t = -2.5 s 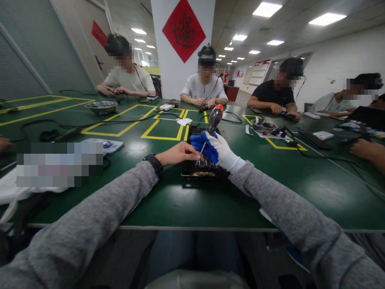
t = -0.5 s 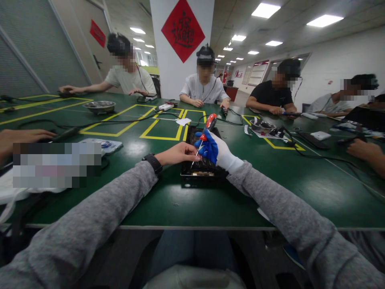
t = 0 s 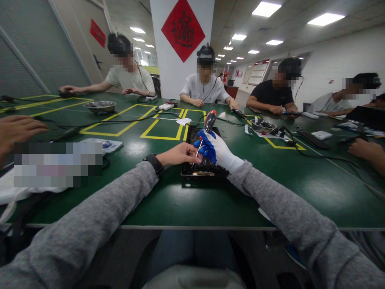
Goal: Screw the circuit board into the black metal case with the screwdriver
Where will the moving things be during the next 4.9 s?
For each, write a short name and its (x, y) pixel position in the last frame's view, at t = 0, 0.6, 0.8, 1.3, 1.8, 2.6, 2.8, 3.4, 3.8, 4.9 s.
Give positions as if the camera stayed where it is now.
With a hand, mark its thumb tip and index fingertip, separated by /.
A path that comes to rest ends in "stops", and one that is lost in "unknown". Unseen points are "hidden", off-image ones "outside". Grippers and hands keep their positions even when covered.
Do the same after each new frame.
left hand: (201, 164)/(201, 162) (201, 163)/(200, 163) (201, 163)/(199, 164) (201, 162)/(196, 163) (201, 162)/(197, 164) (200, 160)/(197, 162) (201, 160)/(198, 162) (200, 160)/(202, 161) (201, 152)/(200, 160) (182, 141)/(178, 142)
right hand: (203, 131)/(201, 135) (203, 132)/(198, 135) (202, 132)/(200, 136) (204, 131)/(197, 135) (202, 131)/(201, 134) (204, 130)/(198, 132) (202, 131)/(198, 133) (202, 133)/(203, 135) (207, 129)/(207, 132) (218, 138)/(222, 139)

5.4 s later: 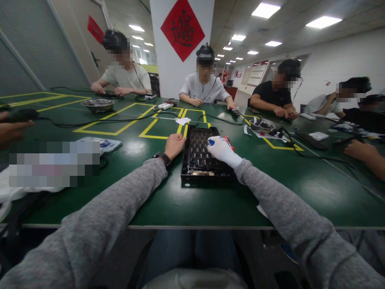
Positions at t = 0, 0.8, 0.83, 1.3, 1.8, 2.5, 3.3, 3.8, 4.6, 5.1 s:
right hand: (209, 146)/(210, 149) (202, 156)/(199, 155) (202, 156)/(199, 155) (204, 149)/(206, 148) (203, 159)/(206, 155) (211, 166)/(211, 165) (209, 168)/(211, 165) (209, 167)/(213, 165) (211, 157)/(209, 156) (215, 169)/(216, 167)

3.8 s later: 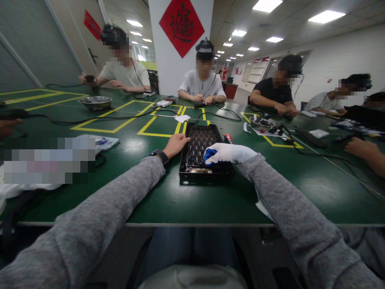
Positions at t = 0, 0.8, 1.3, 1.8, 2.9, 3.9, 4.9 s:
red and black screwdriver: (229, 140) (229, 140) (229, 140) (229, 140) (229, 140) (237, 126) (216, 123)
left hand: (189, 138)/(182, 143) (190, 138)/(182, 143) (189, 139)/(182, 143) (189, 138)/(182, 143) (189, 138)/(182, 143) (199, 133)/(200, 132) (211, 154)/(212, 154)
right hand: (208, 165)/(212, 162) (209, 154)/(207, 153) (213, 166)/(215, 164) (213, 166)/(215, 164) (215, 168)/(217, 166) (232, 122)/(232, 128) (219, 123)/(209, 125)

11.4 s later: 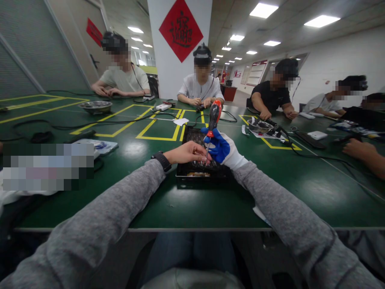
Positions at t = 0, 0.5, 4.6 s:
left hand: (207, 162)/(211, 161) (208, 163)/(210, 163) (208, 200)/(201, 208)

